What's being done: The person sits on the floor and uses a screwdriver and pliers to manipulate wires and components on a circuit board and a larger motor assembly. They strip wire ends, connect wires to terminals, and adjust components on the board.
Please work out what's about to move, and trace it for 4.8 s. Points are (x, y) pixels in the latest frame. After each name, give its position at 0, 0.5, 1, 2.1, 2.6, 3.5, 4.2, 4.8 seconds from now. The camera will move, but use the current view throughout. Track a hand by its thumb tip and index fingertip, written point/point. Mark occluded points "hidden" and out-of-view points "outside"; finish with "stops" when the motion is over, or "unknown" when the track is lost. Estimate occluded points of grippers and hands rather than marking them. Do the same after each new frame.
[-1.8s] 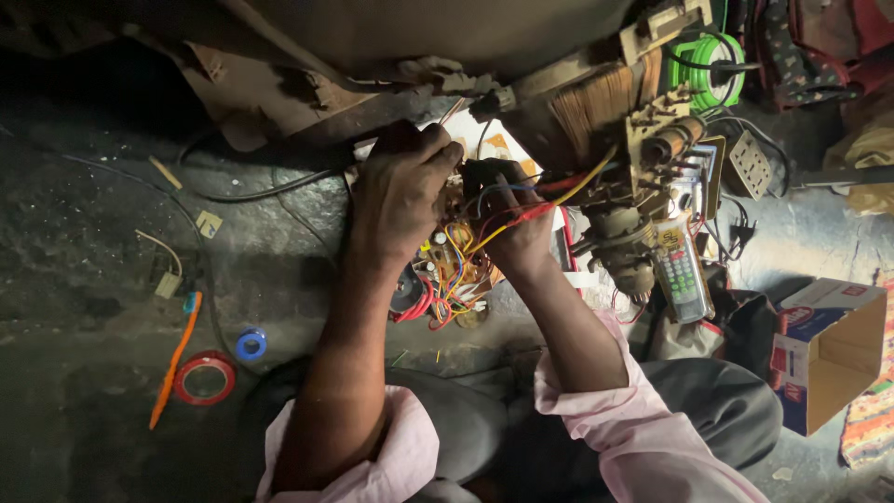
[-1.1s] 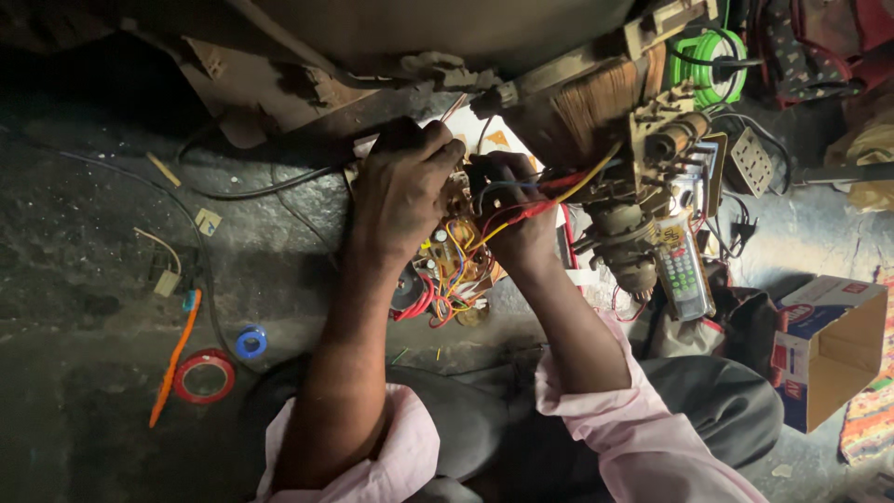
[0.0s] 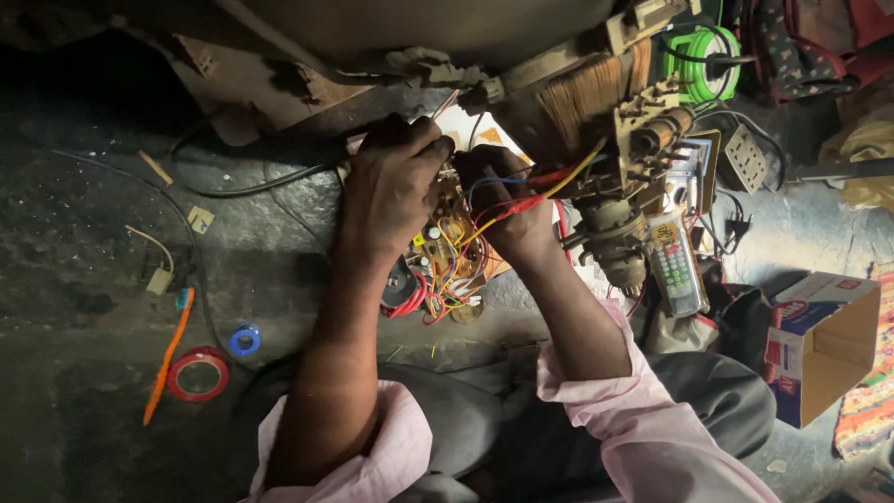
thin brown two-strand wire: (444, 105) (446, 104) (449, 104) (385, 95) (384, 96) (384, 96) (393, 92) (423, 96)
thin red wire: hidden hidden hidden (482, 241) (485, 262) (509, 243) (507, 250) (505, 255)
left hand: (436, 167)/(451, 141) (432, 166)/(454, 139) (439, 170)/(452, 139) (358, 131)/(344, 114) (402, 142)/(390, 115) (360, 126)/(365, 114) (380, 129)/(370, 92) (418, 125)/(408, 104)
right hand: (468, 176)/(466, 162) (486, 176)/(475, 161) (464, 175)/(467, 169) (514, 206)/(509, 196) (506, 276)/(508, 261) (568, 252)/(570, 242) (558, 255)/(543, 258) (546, 256)/(540, 242)

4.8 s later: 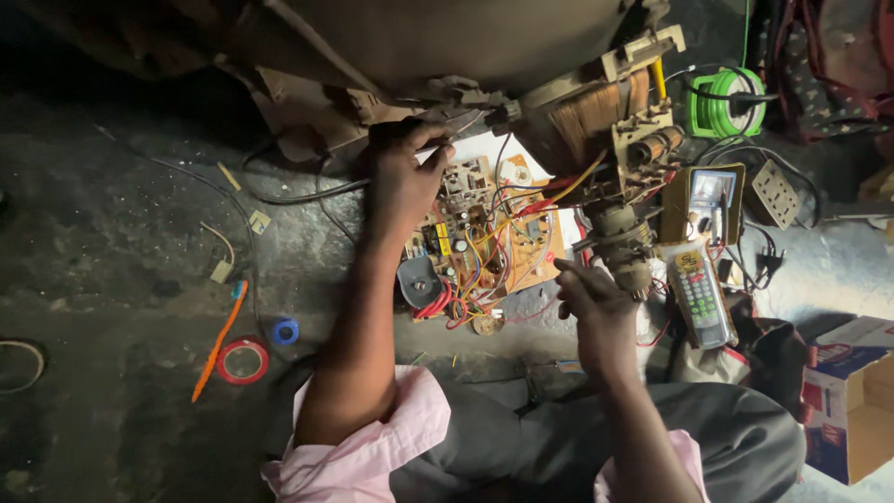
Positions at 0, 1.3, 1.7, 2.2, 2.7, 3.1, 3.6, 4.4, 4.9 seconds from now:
thin brown two-strand wire: (458, 124) (494, 127) (485, 119) (491, 128) (492, 132) stops
thin red wire: (528, 272) (516, 248) (508, 245) (506, 241) (505, 238) (497, 234) (510, 246) stops
left hand: (452, 150)/(445, 131) (491, 160)/(492, 151) (491, 155)/(485, 146) (502, 168)/(501, 159) (500, 174)/(505, 163) (499, 177)/(503, 167) (492, 183)/(500, 169) (485, 190)/(502, 176) (487, 191)/(500, 180)
right hand: (567, 275)/(562, 262) (532, 207)/(529, 198) (501, 190)/(500, 183) (501, 188)/(504, 185) (510, 194)/(513, 183) (502, 197)/(508, 188) (523, 205)/(541, 186) (570, 198)/(555, 167) (520, 208)/(520, 183)

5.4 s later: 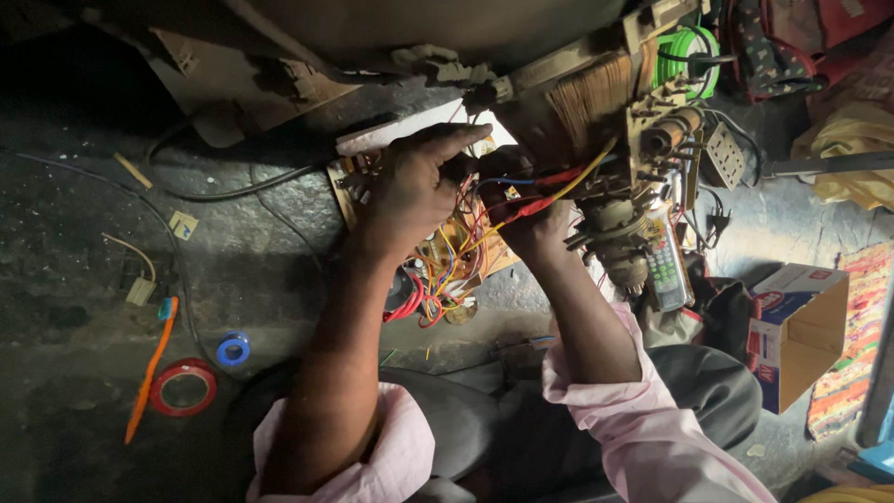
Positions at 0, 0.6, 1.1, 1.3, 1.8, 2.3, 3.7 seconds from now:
left hand: (463, 172)/(483, 136) (465, 164)/(470, 143) (460, 157)/(464, 142) (455, 155)/(458, 140) (446, 159)/(459, 138) (455, 157)/(462, 143) (457, 163)/(461, 151)
right hand: (487, 181)/(496, 160) (489, 187)/(492, 174) (496, 169)/(485, 164) (491, 175)/(484, 161) (481, 169)/(482, 150) (494, 166)/(477, 165) (495, 173)/(485, 166)

